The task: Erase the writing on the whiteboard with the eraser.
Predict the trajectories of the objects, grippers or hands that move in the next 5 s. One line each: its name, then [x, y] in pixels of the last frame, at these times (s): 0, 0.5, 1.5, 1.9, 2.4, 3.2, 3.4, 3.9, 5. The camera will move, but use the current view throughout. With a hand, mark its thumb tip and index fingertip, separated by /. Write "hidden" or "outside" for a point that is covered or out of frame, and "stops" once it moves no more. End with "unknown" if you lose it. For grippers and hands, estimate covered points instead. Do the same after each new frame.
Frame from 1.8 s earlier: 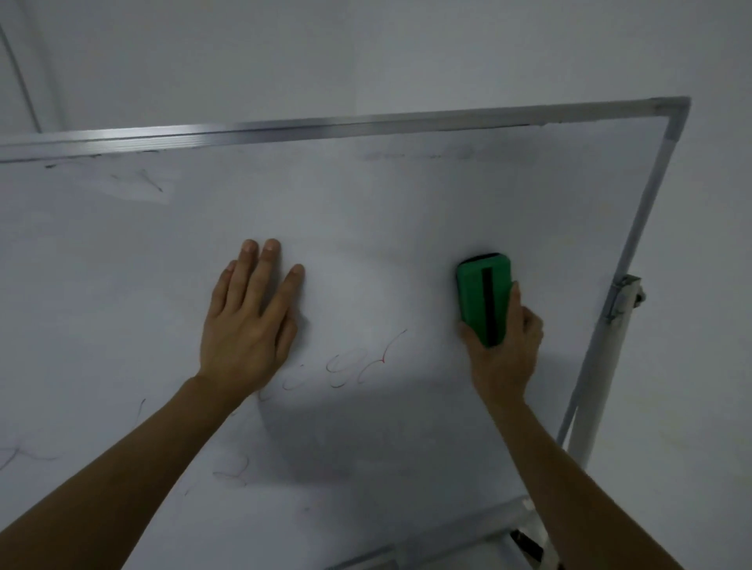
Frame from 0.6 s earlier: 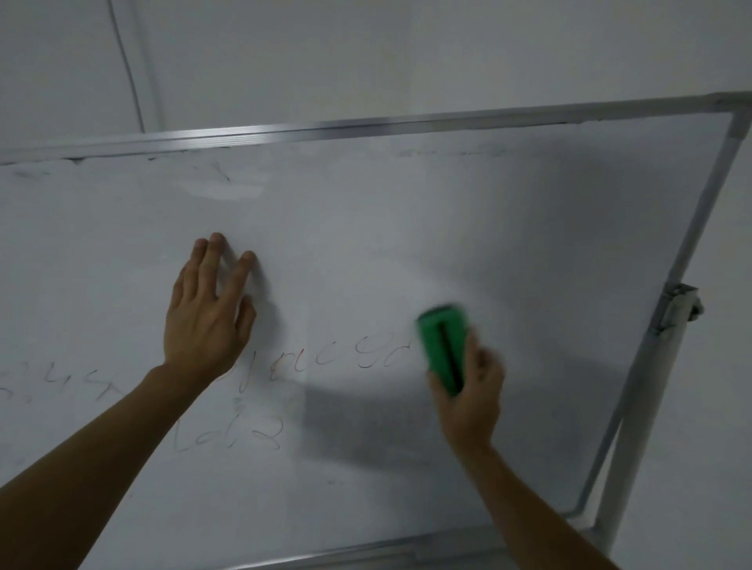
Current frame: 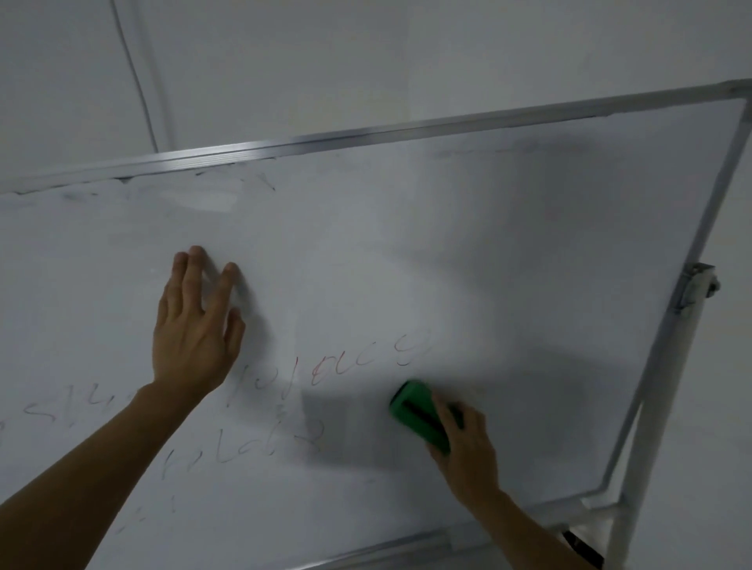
green and black whiteboard eraser: [425, 416] [415, 409] [391, 422] [410, 345] [394, 357] [371, 367] [357, 372] [345, 376] [289, 420]
left hand: [239, 309]/[224, 263] [241, 309]/[223, 265] [233, 308]/[221, 268] [233, 311]/[223, 270] [166, 329]/[146, 283] [149, 336]/[142, 294] [149, 336]/[144, 295] [143, 341]/[142, 299] [96, 356]/[78, 311]
right hand: [424, 446]/[440, 389] [411, 439]/[432, 384] [395, 450]/[403, 388] [398, 371]/[435, 327] [384, 381]/[420, 338] [372, 392]/[393, 347] [344, 400]/[380, 358] [328, 404]/[367, 363] [299, 451]/[299, 390]

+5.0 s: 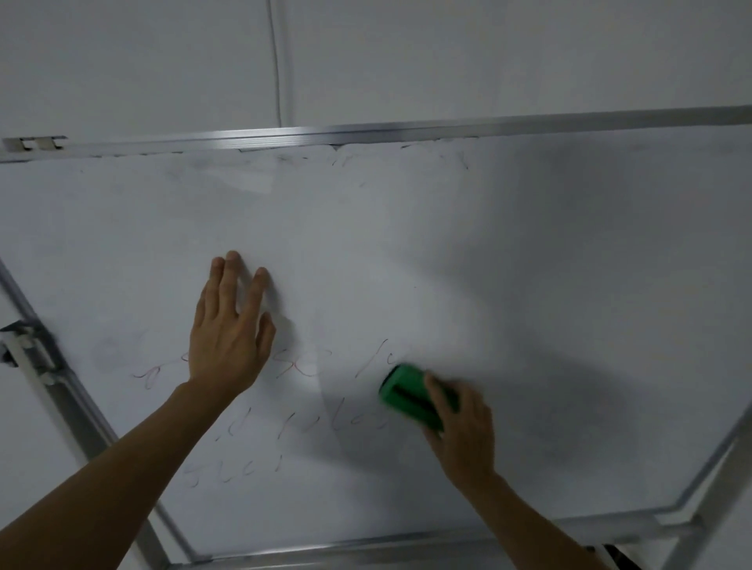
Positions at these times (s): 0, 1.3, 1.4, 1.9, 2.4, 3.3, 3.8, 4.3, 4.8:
green and black whiteboard eraser: [417, 396] [471, 357] [419, 373] [396, 380] [360, 380] [365, 355] [383, 352] [358, 388] [327, 387]
left hand: [271, 312]/[256, 269] [235, 320]/[245, 278] [234, 320]/[246, 278] [187, 318]/[192, 276] [175, 318]/[181, 276] [123, 315]/[117, 270] [113, 317]/[113, 272] [81, 324]/[94, 281] [75, 324]/[93, 285]
right hand: [420, 427]/[434, 368] [438, 365]/[505, 360] [387, 386]/[448, 370] [367, 393]/[424, 372] [335, 398]/[390, 368] [342, 370]/[394, 342] [352, 367]/[415, 348] [326, 390]/[392, 398] [293, 376]/[355, 391]

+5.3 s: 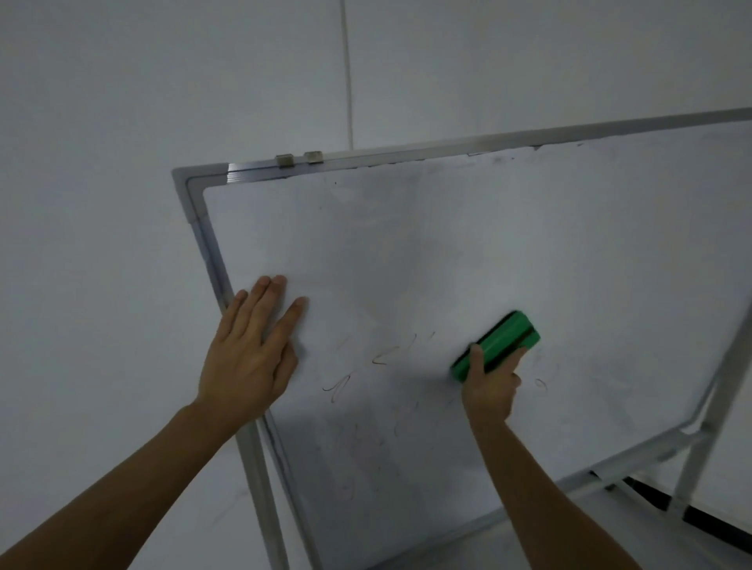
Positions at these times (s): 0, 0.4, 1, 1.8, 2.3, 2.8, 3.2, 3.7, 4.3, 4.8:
green and black whiteboard eraser: [496, 347] [439, 356] [449, 342] [357, 423] [354, 448] [372, 469] [375, 466] [356, 479] [378, 527] [315, 522]
left hand: [291, 334]/[294, 293] [236, 327]/[194, 298] [240, 334]/[234, 331] [223, 341]/[231, 334] [221, 341]/[233, 338] [223, 342]/[234, 339] [224, 341]/[233, 340] [223, 341]/[235, 341] [224, 341]/[234, 341] [233, 354]/[222, 381]
right hand: [477, 348]/[529, 352] [430, 378]/[463, 338] [422, 363]/[472, 330] [368, 447]/[361, 392] [370, 473]/[349, 422] [385, 499]/[370, 435] [373, 503]/[386, 442] [362, 512]/[366, 454] [370, 568]/[399, 500] [303, 509]/[331, 512]

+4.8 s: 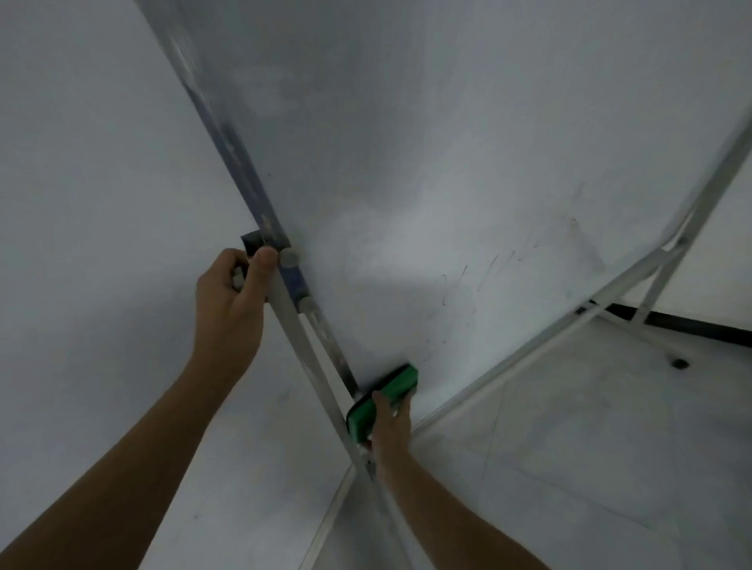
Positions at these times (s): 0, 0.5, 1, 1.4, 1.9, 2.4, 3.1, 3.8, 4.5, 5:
green and black whiteboard eraser: [382, 402] [381, 422] [403, 391] [413, 385] [438, 377] [436, 364] [446, 295] [474, 257] [496, 316] [512, 298]
left hand: [269, 245]/[263, 283] [267, 252]/[267, 281] [271, 251]/[270, 280] [272, 253]/[275, 270] [284, 243]/[235, 200] [306, 218]/[217, 193] [302, 216]/[232, 194] [377, 197]/[362, 145] [460, 182]/[467, 165] [485, 173]/[494, 156]
right hand: [370, 394]/[392, 390] [382, 397]/[384, 405] [412, 365]/[402, 377] [415, 368]/[410, 375] [436, 359]/[436, 372] [442, 350]/[431, 357] [421, 310]/[472, 278] [457, 278]/[493, 242] [496, 297]/[504, 308] [509, 277]/[513, 293]

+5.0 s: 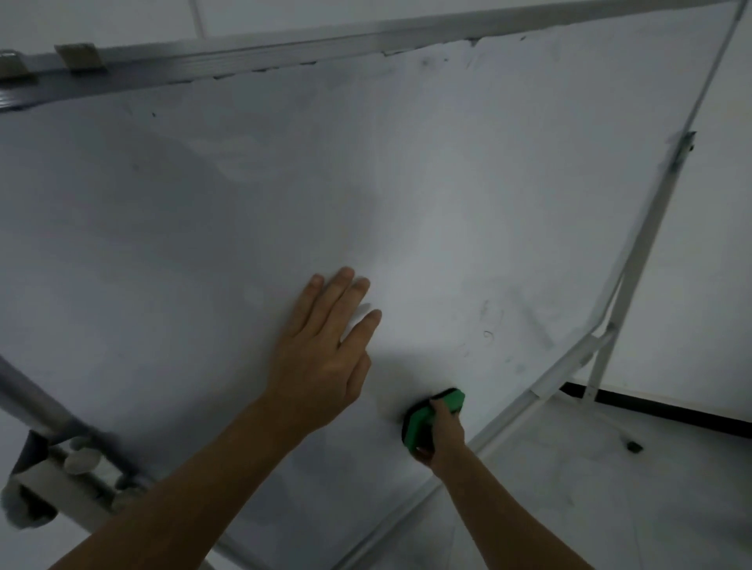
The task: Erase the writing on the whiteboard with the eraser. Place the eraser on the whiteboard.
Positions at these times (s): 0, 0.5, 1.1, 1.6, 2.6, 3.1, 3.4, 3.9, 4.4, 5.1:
green and black whiteboard eraser: [431, 420] [456, 399] [491, 333] [518, 305] [568, 171] [602, 208] [639, 195] [597, 166] [557, 149] [551, 181]
whiteboard on a wheeled stand: [476, 264] [476, 264] [476, 264] [476, 264] [476, 264] [476, 264] [476, 264] [476, 264] [476, 264] [545, 242]
left hand: [355, 329]/[367, 307] [406, 314]/[412, 287] [426, 305]/[425, 271] [427, 299]/[426, 268] [470, 193]/[462, 169] [598, 162]/[568, 153] [638, 129]/[632, 132] [631, 122]/[596, 107] [605, 134]/[578, 120] [669, 142]/[661, 114]
right hand: [425, 398]/[435, 410] [452, 381]/[460, 393] [488, 322]/[506, 328] [510, 300]/[545, 299] [560, 197]/[581, 153] [618, 229]/[615, 182] [675, 203]/[633, 194] [615, 197]/[608, 190] [635, 195]/[636, 192] [717, 132]/[662, 170]

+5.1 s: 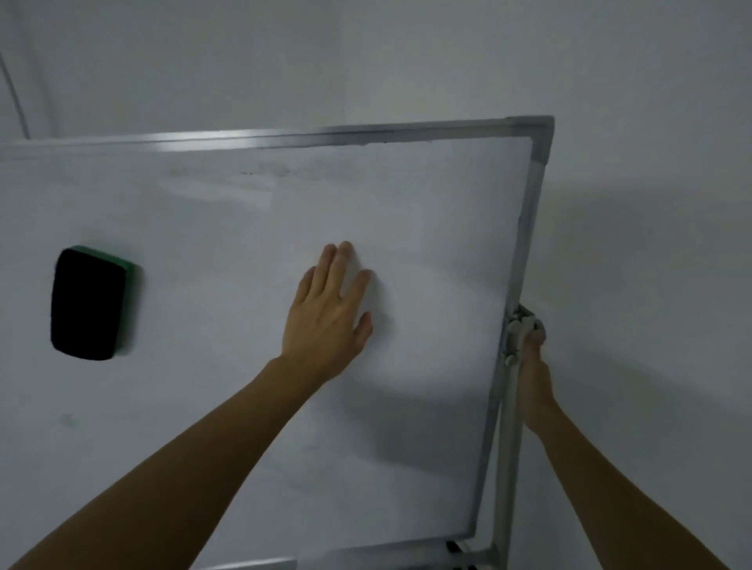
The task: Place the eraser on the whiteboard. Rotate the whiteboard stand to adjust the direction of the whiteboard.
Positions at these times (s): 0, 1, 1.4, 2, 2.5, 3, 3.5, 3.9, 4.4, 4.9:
whiteboard on a wheeled stand: [117, 376] [171, 356] [171, 356] [171, 356] [214, 355] [105, 411] outside hidden hidden hidden
left hand: [367, 313]/[360, 271] [107, 471]/[105, 429] outside outside outside outside unknown
right hand: [539, 324]/[501, 350] [351, 510]/[388, 477] outside outside outside outside outside unknown

